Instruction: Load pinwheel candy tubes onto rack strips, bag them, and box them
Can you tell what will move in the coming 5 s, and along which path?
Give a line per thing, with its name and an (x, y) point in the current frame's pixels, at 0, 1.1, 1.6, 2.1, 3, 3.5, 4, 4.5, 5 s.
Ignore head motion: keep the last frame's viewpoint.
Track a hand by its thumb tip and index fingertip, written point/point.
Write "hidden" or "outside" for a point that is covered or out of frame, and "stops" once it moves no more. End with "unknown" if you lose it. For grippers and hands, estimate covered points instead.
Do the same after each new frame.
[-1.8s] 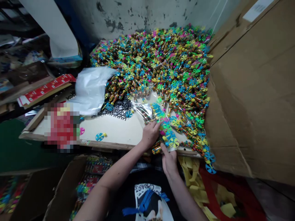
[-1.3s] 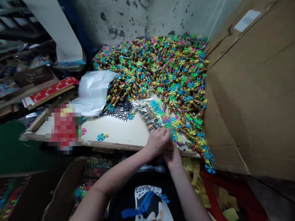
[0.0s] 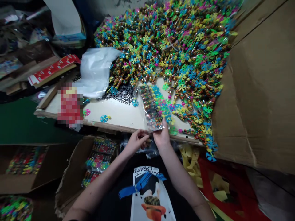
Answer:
clear bag with a row of pinwheel candy tubes: (154, 108) (152, 109) (153, 109) (151, 109) (148, 112) (151, 115) (149, 116) (152, 117) (151, 124)
white cardboard insert: hidden hidden (161, 130) (225, 158) (181, 112) stops
left hand: (151, 134)/(147, 133) (147, 132)/(148, 123) (149, 129)/(152, 126) (144, 133)/(147, 133) (134, 146)/(140, 158) (138, 152)/(136, 158) (127, 146)/(126, 139) (136, 143)/(137, 143) (131, 141)/(132, 149)
right hand: (164, 117)/(160, 116) (160, 120)/(157, 118) (163, 133)/(163, 130) (227, 170)/(231, 164) (140, 155)/(141, 156) (147, 165)/(149, 168) (201, 174)/(201, 179) (170, 140)/(167, 139) (168, 139)/(168, 146)

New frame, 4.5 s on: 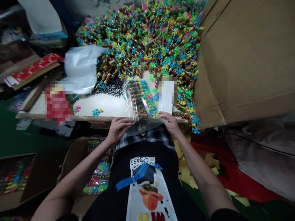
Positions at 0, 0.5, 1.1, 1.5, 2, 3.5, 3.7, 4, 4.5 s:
clear bag with a row of pinwheel candy tubes: (142, 101) (142, 108) (142, 107) (143, 106) (145, 105) (135, 108) (138, 118) (138, 114) (137, 110)
left hand: (130, 126)/(131, 126) (125, 125)/(127, 132) (126, 121)/(125, 121) (149, 127)/(149, 115) (149, 128)/(151, 114) unknown
right hand: (160, 118)/(157, 119) (158, 117)/(159, 125) (157, 118)/(160, 124) (159, 116)/(160, 119) (154, 114)/(155, 114) (168, 108)/(177, 96) (171, 110)/(175, 105) unknown

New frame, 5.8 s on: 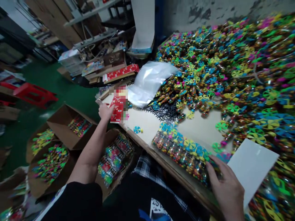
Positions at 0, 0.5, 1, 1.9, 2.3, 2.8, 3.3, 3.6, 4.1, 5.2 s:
clear bag with a row of pinwheel candy tubes: (183, 153) (184, 151) (151, 140) stops
sheet of red labels: (118, 106) (118, 105) (140, 110) (131, 170) (111, 174) (112, 173) (122, 179) (124, 178) (121, 175) (111, 183)
left hand: (115, 104)/(111, 104) (116, 97)/(115, 98) (135, 109)/(133, 111) (151, 146)/(151, 149) (134, 147)/(133, 151) (135, 152)/(136, 153) (138, 151)/(144, 146) (137, 152)/(143, 146) (136, 152)/(142, 148) (120, 155)/(124, 153)
right hand: (207, 163)/(207, 155) (200, 161)/(199, 154) (167, 150)/(166, 141) (150, 149)/(153, 142) (129, 152)/(135, 145) (131, 153)/(139, 146) (139, 149)/(142, 143) (142, 149)/(144, 147) (132, 152)/(138, 148) (120, 154)/(126, 152)

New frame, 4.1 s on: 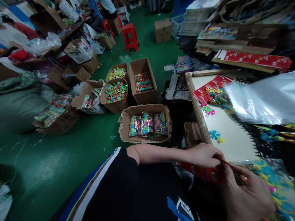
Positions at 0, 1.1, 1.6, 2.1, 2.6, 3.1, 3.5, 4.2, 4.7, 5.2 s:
sheet of red labels: (205, 171) (191, 159) (185, 158) (189, 159) (190, 155) (191, 157) (201, 174) (215, 203) (224, 213) (229, 219)
left hand: (217, 161)/(224, 164) (201, 148)/(206, 150) (194, 147)/(197, 147) (199, 152)/(196, 151) (201, 149)/(200, 147) (204, 153)/(200, 152) (219, 170)/(219, 170) outside/(263, 217) outside outside
right hand: (227, 162)/(228, 163) (207, 150)/(211, 153) (196, 146)/(202, 151) (200, 155)/(208, 151) (193, 154)/(197, 152) (199, 156)/(205, 153) (225, 173)/(229, 169) outside outside outside

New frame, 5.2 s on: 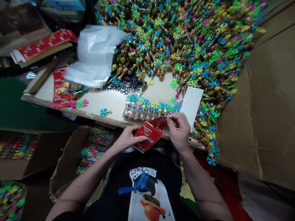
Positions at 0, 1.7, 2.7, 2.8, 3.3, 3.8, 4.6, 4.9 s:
clear bag with a row of pinwheel candy tubes: (152, 110) (152, 110) (153, 112) (153, 113) (154, 112) (109, 139) (59, 192) (53, 194)
sheet of red labels: (147, 137) hidden (51, 77) (54, 80) stops
red label sticker: (160, 123) (147, 117) (154, 114) (154, 114) (156, 113) (122, 142) (65, 183) (60, 183)
left hand: (148, 138)/(146, 134) (146, 135)/(146, 137) (69, 80)/(60, 78) (83, 86)/(76, 83) (136, 105)/(130, 105) (93, 143)/(97, 136) (56, 199)/(52, 209) (51, 196)/(48, 207)
right hand: (167, 117)/(165, 119) (145, 122)/(142, 110) (175, 117)/(178, 112) (173, 116)/(177, 111) (169, 112)/(177, 109) (132, 127)/(140, 109) (116, 139)/(120, 129) (115, 141)/(118, 132)

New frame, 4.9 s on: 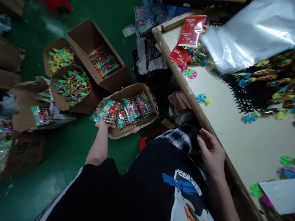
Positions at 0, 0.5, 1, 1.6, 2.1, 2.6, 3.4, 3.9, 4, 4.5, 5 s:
clear bag with a row of pinwheel candy tubes: (108, 114) (114, 115) (120, 117) hidden hidden hidden hidden hidden hidden hidden hidden
black plastic rack strip: hidden hidden hidden hidden hidden (254, 102) (242, 129) (241, 128) (242, 127) (276, 122) outside
candy tube with blue pinwheel: (258, 115) (258, 115) (258, 115) (258, 115) (258, 115) (258, 115) (258, 115) (259, 124) (259, 126) (260, 134) outside
right hand: (198, 137)/(199, 130) (189, 138)/(189, 132) unknown

